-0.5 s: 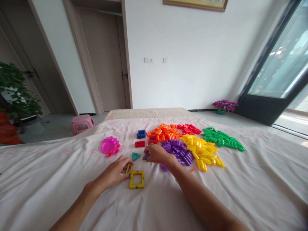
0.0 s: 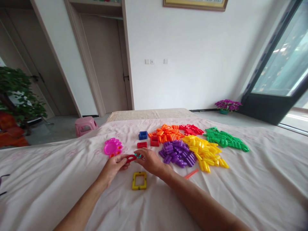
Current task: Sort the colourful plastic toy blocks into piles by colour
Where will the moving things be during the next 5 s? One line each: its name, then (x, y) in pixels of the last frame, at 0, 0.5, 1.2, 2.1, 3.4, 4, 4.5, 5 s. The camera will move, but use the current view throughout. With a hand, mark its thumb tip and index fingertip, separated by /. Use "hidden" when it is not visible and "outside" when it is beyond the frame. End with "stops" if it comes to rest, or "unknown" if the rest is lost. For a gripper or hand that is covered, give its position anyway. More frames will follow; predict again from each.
pink flower-shaped toy plate: (113, 147) (113, 147) (113, 147) (124, 142) (130, 141) stops
red and yellow semicircle tile: (131, 158) (149, 146) (152, 151) stops
yellow square tile: (140, 180) (140, 180) (143, 171) stops
thin orange stick: (191, 174) (191, 174) (191, 174) (191, 174) (153, 180) (157, 183) (156, 176) (157, 177)
left hand: (130, 158)/(131, 156) (134, 164)/(135, 160) (143, 178)/(144, 162) (122, 153)/(127, 150) (113, 171)/(114, 161) (111, 173)/(113, 165) stops
right hand: (135, 160)/(134, 154) (149, 148)/(151, 147) (156, 143)/(156, 145) (176, 167)/(172, 167) (156, 203)/(157, 203) (169, 199)/(160, 200) (168, 193)/(160, 191) (168, 196)/(160, 197)

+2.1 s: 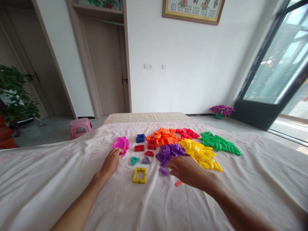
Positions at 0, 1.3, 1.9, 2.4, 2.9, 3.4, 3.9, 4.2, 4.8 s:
thin orange stick: (179, 184) (149, 180) (153, 184) (152, 178) stops
left hand: (119, 156)/(124, 153) (109, 174)/(110, 165) (107, 177)/(109, 169) stops
right hand: (173, 170)/(169, 170) (152, 207)/(153, 207) (165, 202)/(156, 204) (164, 196)/(157, 195) (165, 199)/(156, 201) (170, 198)/(157, 196) (170, 196)/(159, 194) stops

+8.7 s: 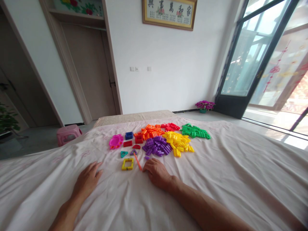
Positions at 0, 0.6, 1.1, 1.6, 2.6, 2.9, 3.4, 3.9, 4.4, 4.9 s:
teal triangle tile: (124, 153) (124, 153) (124, 153) (124, 153) (124, 153) (122, 153) (95, 156) stops
yellow square tile: (128, 164) (128, 164) (128, 164) (128, 164) (130, 164) (131, 164) (115, 164) (99, 164) stops
thin orange stick: (138, 162) (138, 162) (138, 162) (138, 162) (139, 164) (135, 162) (110, 160) (105, 164) stops
left hand: (99, 169)/(101, 163) (99, 169)/(101, 163) (100, 169)/(101, 163) (100, 169)/(101, 163) (143, 170)/(141, 157) (136, 166)/(136, 158) (108, 161)/(110, 158) (139, 155)/(140, 147) (132, 151)/(133, 150) (120, 147)/(120, 147)

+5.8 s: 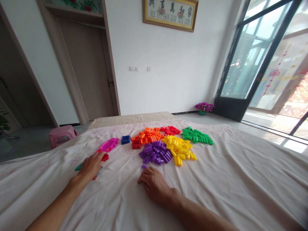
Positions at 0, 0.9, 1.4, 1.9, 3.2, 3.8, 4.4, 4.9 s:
pink flower-shaped toy plate: (109, 145) (109, 145) (109, 145) (109, 145) (99, 149) (104, 147) (182, 134) (167, 135)
blue magnetic tile cube: (126, 139) (126, 139) (126, 139) (123, 137) (111, 149) stops
red rectangular tile: (104, 157) (90, 159) stops
yellow square tile: hidden (86, 176) (77, 182) stops
pile of yellow blocks: (179, 149) (179, 149) (179, 149) (179, 149) (179, 149) (179, 149) (179, 149) (172, 155)
left hand: (102, 161)/(106, 154) (98, 171)/(98, 165) (83, 163)/(88, 161) (84, 161)/(88, 160) (84, 158)/(78, 154) (88, 157)/(90, 155) (87, 161)/(91, 159) (90, 162)/(93, 160)
right hand: (147, 185)/(138, 185) (146, 187)/(137, 190) (131, 143)/(132, 141) (119, 142)/(119, 143) (106, 146)/(107, 140) (109, 148)/(109, 150) (186, 136)/(187, 137) (170, 141)/(171, 141)

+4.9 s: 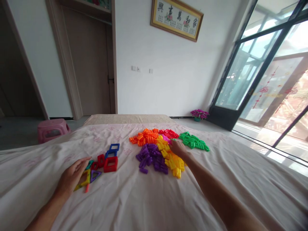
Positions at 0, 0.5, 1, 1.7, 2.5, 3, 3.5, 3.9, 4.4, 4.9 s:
pink flower-shaped toy plate: (166, 139) (126, 146) (180, 136) (139, 160) (159, 133) (140, 144) (151, 133) (156, 126) (157, 126) (139, 131)
pile of purple blocks: (152, 158) (119, 182) (109, 188) (127, 184) (79, 188) (85, 199) stops
pile of yellow blocks: (171, 158) (127, 166) (120, 167) (125, 167) (106, 167) (105, 174) stops
pile of orange blocks: (145, 137) (145, 137) (145, 137) (145, 137) (143, 138) (137, 144) (136, 149) stops
left hand: (88, 160)/(90, 158) (105, 166)/(106, 157) (141, 206)/(144, 184) (109, 181)/(118, 173) (120, 184)/(124, 181) (79, 159)/(81, 159) (70, 163)/(75, 164) stops
right hand: (170, 145)/(170, 145) (129, 154)/(130, 153) (183, 142)/(184, 143) (145, 170)/(144, 170) (164, 135)/(164, 135) (146, 144)/(147, 144) (158, 138)/(157, 136) (161, 129)/(160, 127) (162, 128)/(160, 128) (145, 132)/(143, 132)

